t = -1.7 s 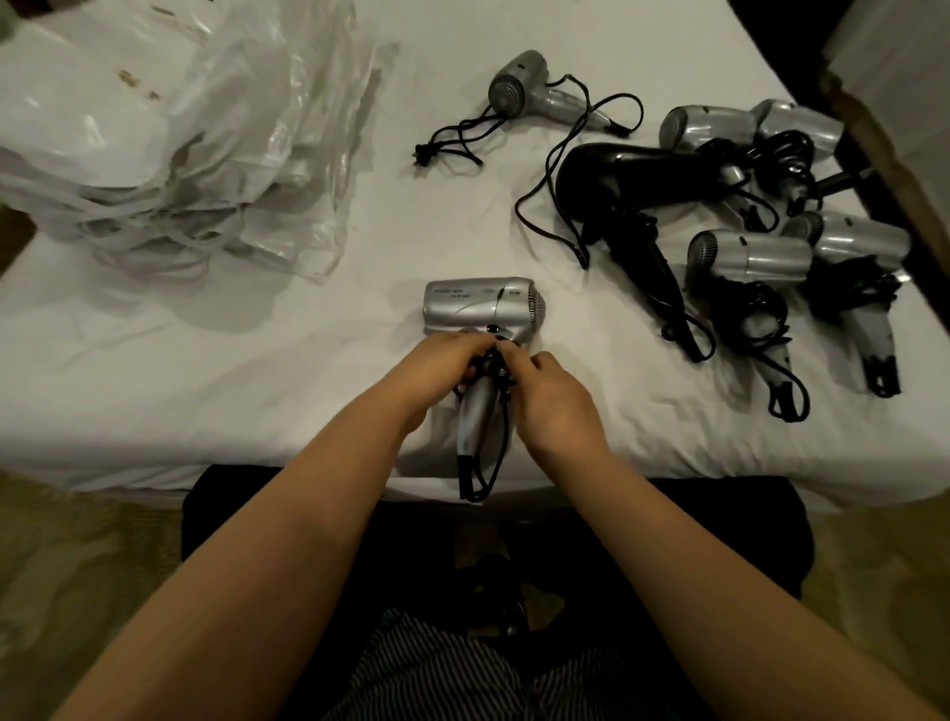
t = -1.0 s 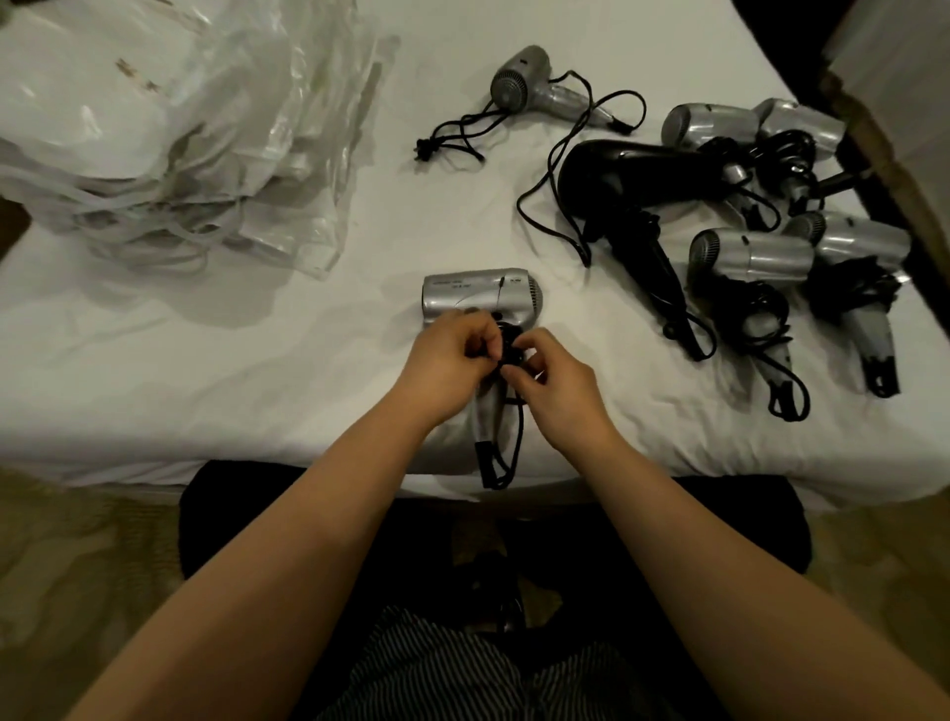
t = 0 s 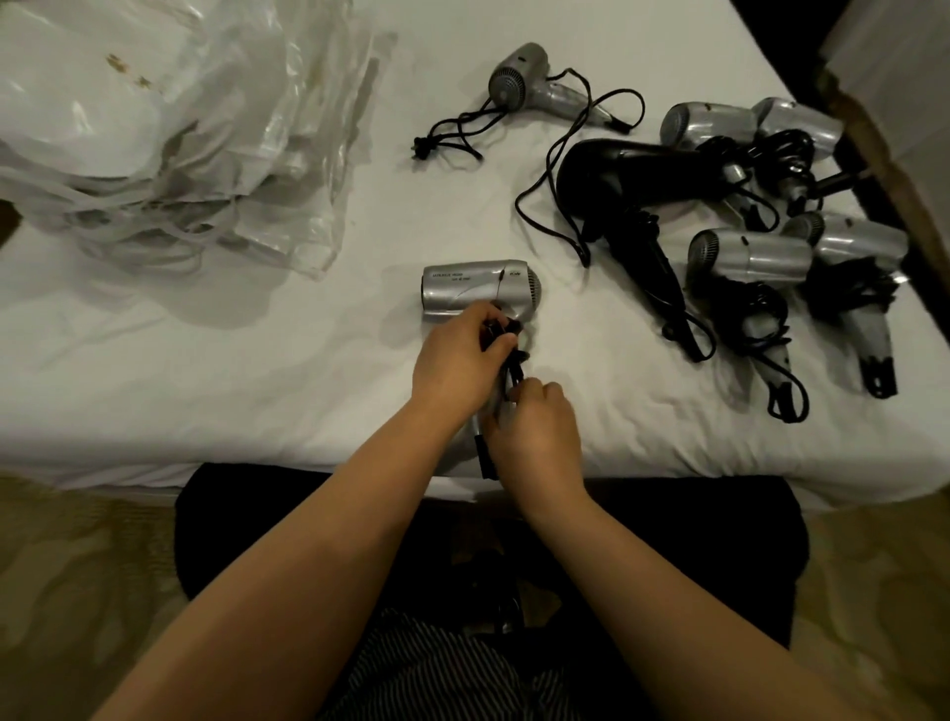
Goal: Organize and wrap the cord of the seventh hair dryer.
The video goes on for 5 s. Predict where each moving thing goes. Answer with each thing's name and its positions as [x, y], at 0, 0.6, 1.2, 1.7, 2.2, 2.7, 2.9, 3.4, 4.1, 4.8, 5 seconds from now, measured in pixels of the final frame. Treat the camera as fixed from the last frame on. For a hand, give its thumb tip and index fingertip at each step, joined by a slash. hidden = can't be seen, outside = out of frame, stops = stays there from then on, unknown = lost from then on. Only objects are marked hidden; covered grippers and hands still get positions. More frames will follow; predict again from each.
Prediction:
silver hair dryer with black cord: [494, 302] [495, 296] [493, 290] [510, 258] [515, 252] [574, 263] [575, 253] [555, 255] [667, 31] [635, 80] [639, 72]
silver hair dryer with black cord: [531, 86] [531, 86] [531, 86] [531, 86] [531, 86] [531, 86] [531, 86] [531, 86] [531, 86] [528, 74] [501, 65]
left hand: [509, 326]/[505, 312] [503, 312]/[497, 301] [488, 293]/[489, 287] [470, 225]/[467, 227] [448, 236]/[444, 239] [498, 274]/[505, 254] [516, 281]/[530, 247] [595, 290]/[568, 291] [689, 39]/[676, 67] [591, 103]/[591, 116] [541, 89]/[534, 101]
right hand: [494, 389]/[517, 393] [498, 396]/[535, 386] [488, 372]/[491, 381] [492, 315]/[508, 352] [504, 312]/[513, 349] [555, 327]/[555, 355] [557, 326]/[570, 351] [558, 365]/[599, 312] [657, 83]/[658, 91] [628, 99]/[633, 116] [635, 91]/[639, 108]

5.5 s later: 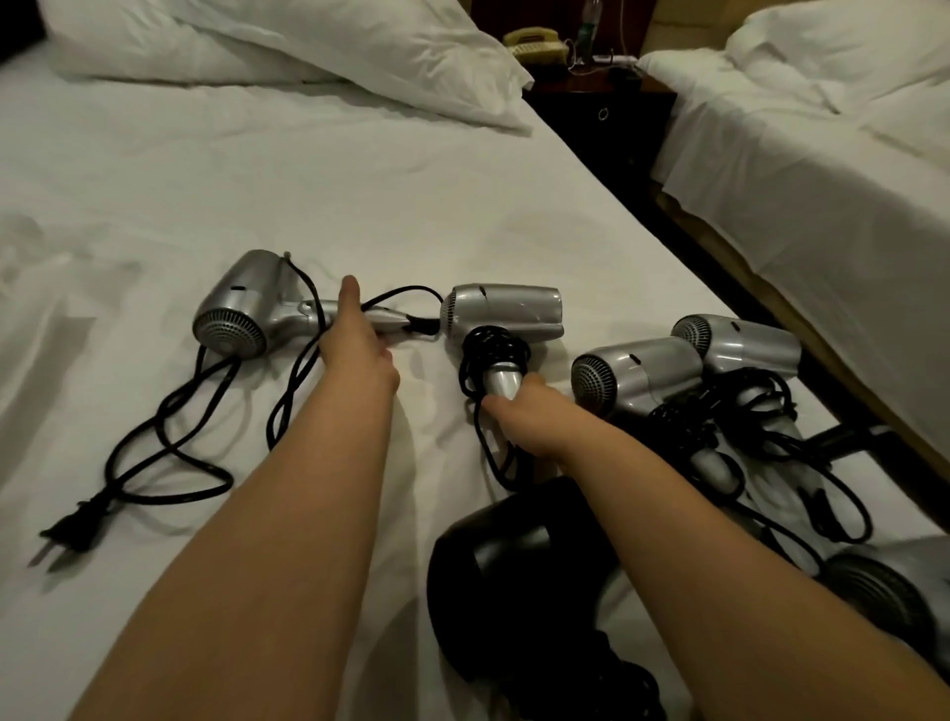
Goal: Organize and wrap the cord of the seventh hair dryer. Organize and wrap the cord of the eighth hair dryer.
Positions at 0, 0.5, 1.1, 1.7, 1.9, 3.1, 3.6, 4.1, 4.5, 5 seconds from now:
silver hair dryer with black cord: [267, 309] [268, 318] [253, 376] outside hidden hidden hidden hidden hidden hidden
left hand: [360, 272]/[374, 303] [314, 363]/[315, 354] [277, 495]/[296, 482] outside outside unknown
right hand: [482, 395]/[516, 386] [527, 352]/[545, 335] [295, 486]/[311, 478] outside outside unknown

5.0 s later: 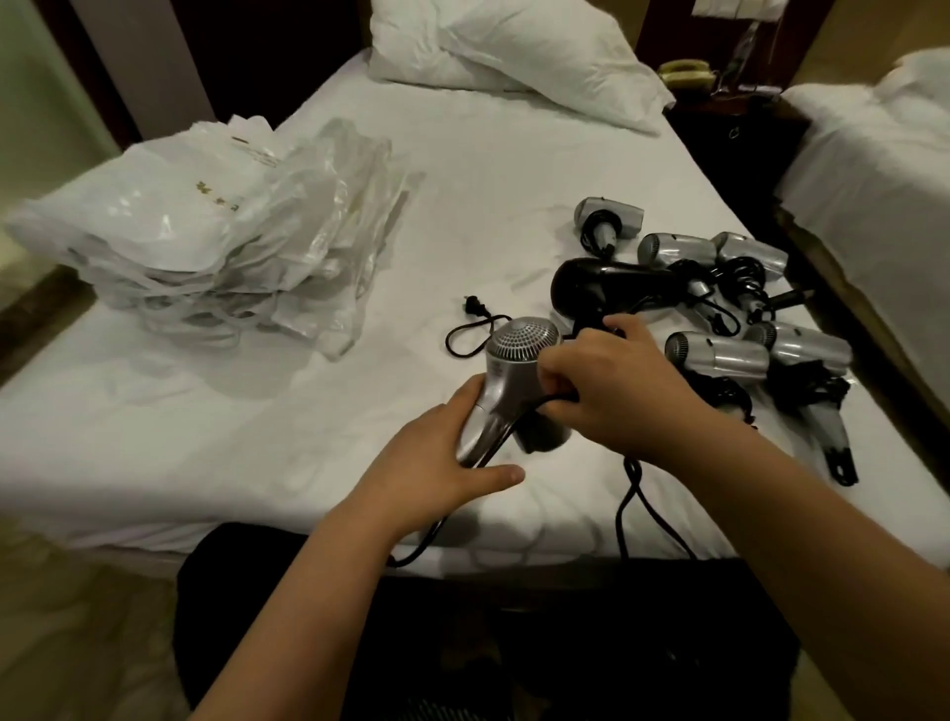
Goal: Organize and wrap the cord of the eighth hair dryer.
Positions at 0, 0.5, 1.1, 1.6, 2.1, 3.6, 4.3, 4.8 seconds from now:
silver hair dryer with black cord: [511, 387] [472, 403] [393, 357] [406, 356] [458, 488] [482, 509] [422, 343] [307, 278]
left hand: [525, 459]/[504, 361] [439, 468]/[450, 388] [362, 436]/[353, 341] [394, 435]/[373, 334] [375, 546]/[440, 445] [425, 556]/[453, 468] [393, 431]/[395, 394] [304, 360]/[304, 346]
right hand: [536, 393]/[552, 388] [557, 387]/[567, 409] [537, 368]/[532, 349] [457, 470]/[462, 483] [484, 392]/[537, 387] [496, 432]/[519, 429] [489, 422]/[455, 442] [567, 481]/[571, 507]

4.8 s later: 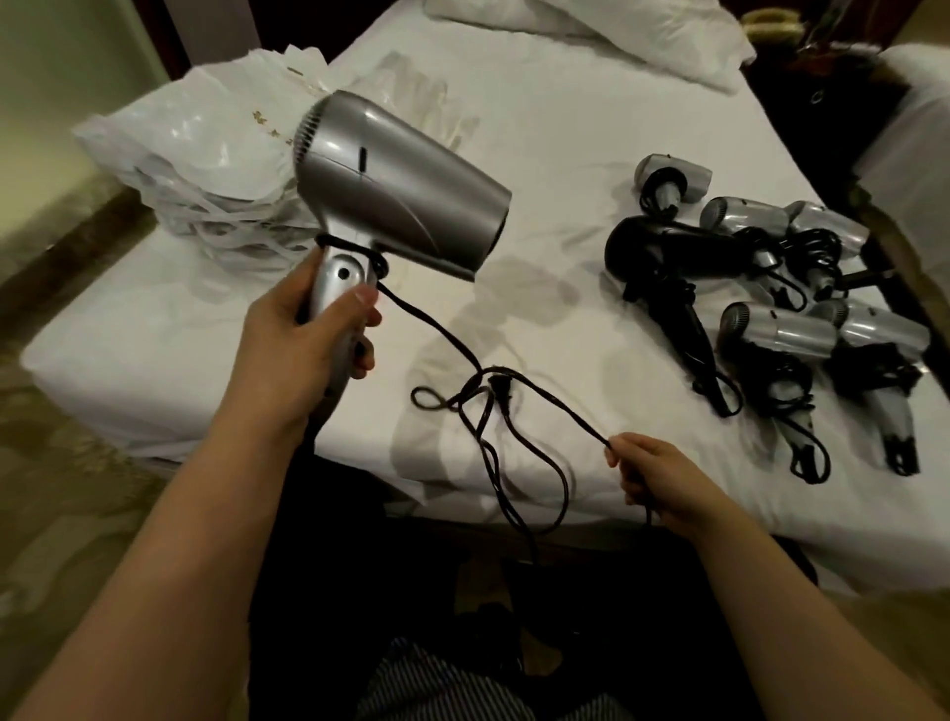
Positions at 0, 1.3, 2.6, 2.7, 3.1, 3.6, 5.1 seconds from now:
silver hair dryer with black cord: [374, 205] [450, 185] [437, 305] [428, 301] [525, 426] [612, 299] [610, 375]
left hand: [370, 285]/[372, 270] [434, 273]/[422, 224] [405, 344]/[394, 282] [391, 336]/[381, 270] [473, 424]/[500, 338] [544, 397]/[546, 273] [521, 446]/[528, 344]
right hand: [608, 440]/[612, 465] [621, 479]/[634, 522] [587, 386]/[563, 418] [538, 455]/[539, 484] [553, 238]/[566, 269] [498, 391]/[500, 446] [502, 412]/[504, 449]

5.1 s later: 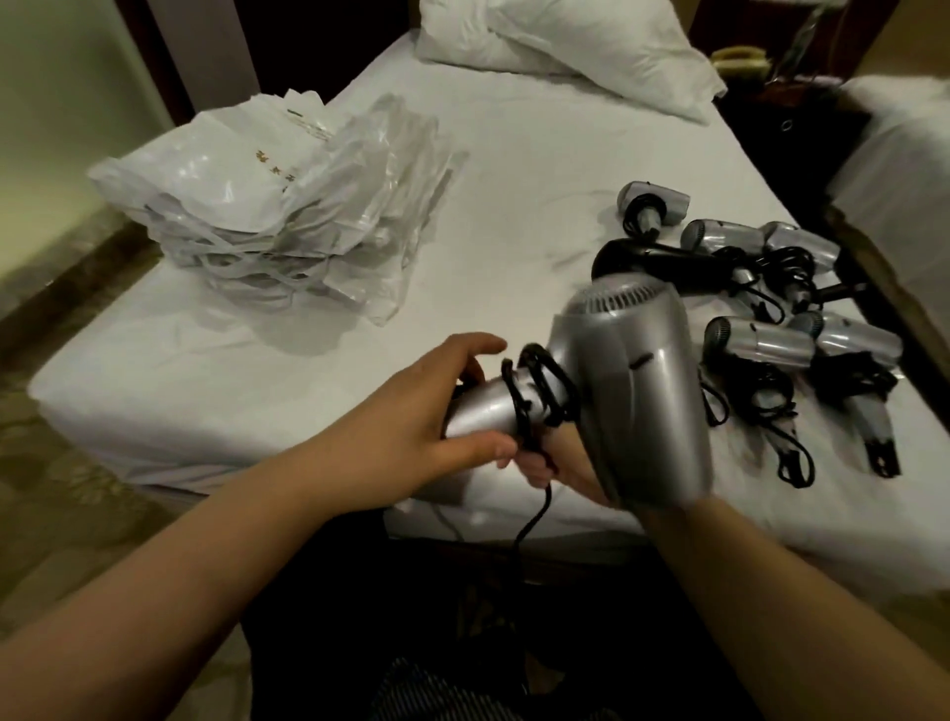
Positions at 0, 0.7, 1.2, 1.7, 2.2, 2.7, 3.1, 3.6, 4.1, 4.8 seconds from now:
silver hair dryer with black cord: [597, 384] [500, 383] [606, 446] [570, 330] [526, 385] [607, 494] [632, 422] [519, 337] [492, 429] [496, 390]
left hand: [516, 448]/[520, 355] [453, 415]/[443, 350] [552, 492]/[531, 342] [508, 391]/[522, 342] [459, 405]/[470, 331] [506, 511]/[543, 432] [544, 496]/[556, 385] [463, 389]/[454, 314] [428, 478]/[455, 418] [456, 444]/[436, 424]
right hand: [498, 424]/[501, 460] [536, 398]/[540, 417] [529, 331]/[540, 348] [508, 412]/[492, 464] [546, 440]/[546, 450] [554, 388]/[568, 390] [536, 433]/[525, 454] [486, 465]/[464, 474] [503, 412]/[509, 417] [503, 417]/[546, 425]

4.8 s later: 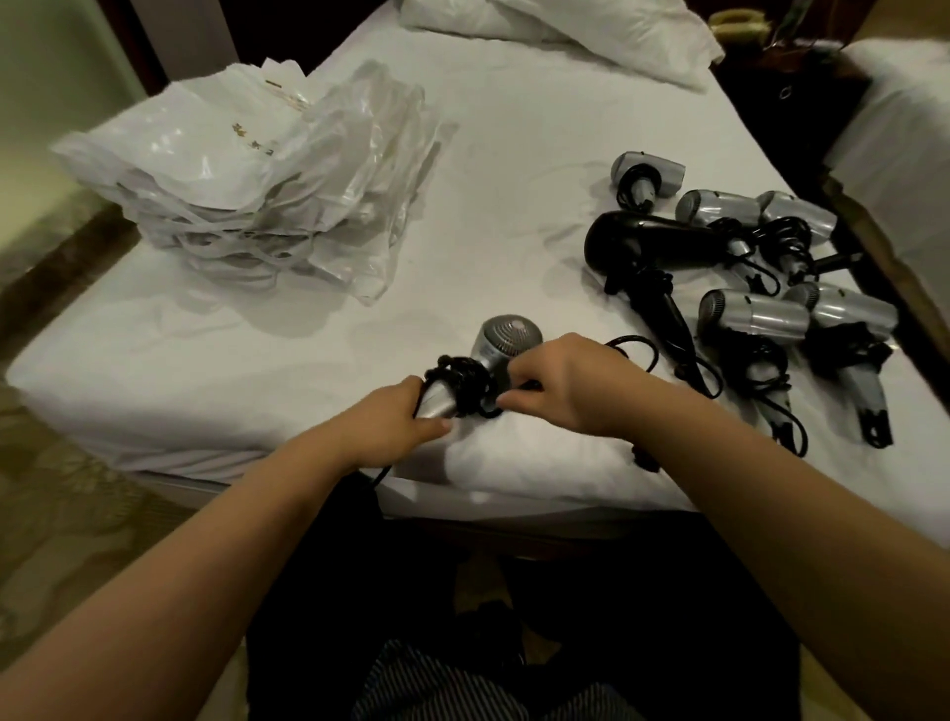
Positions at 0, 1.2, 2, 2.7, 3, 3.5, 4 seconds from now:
silver hair dryer with black cord: [485, 366] [524, 240] [500, 252] [532, 266] [485, 303] [544, 443] [609, 387]
left hand: [446, 422]/[426, 402] [475, 330]/[485, 308] [470, 327]/[470, 320] [488, 337]/[490, 334] [445, 368]/[439, 349] [483, 463]/[497, 372] [511, 434]/[517, 320]
right hand: [492, 393]/[535, 399] [496, 477]/[480, 473] [564, 488]/[546, 481] [457, 428]/[459, 418] [512, 490]/[489, 497] [548, 302]/[534, 310] [506, 422]/[502, 406]

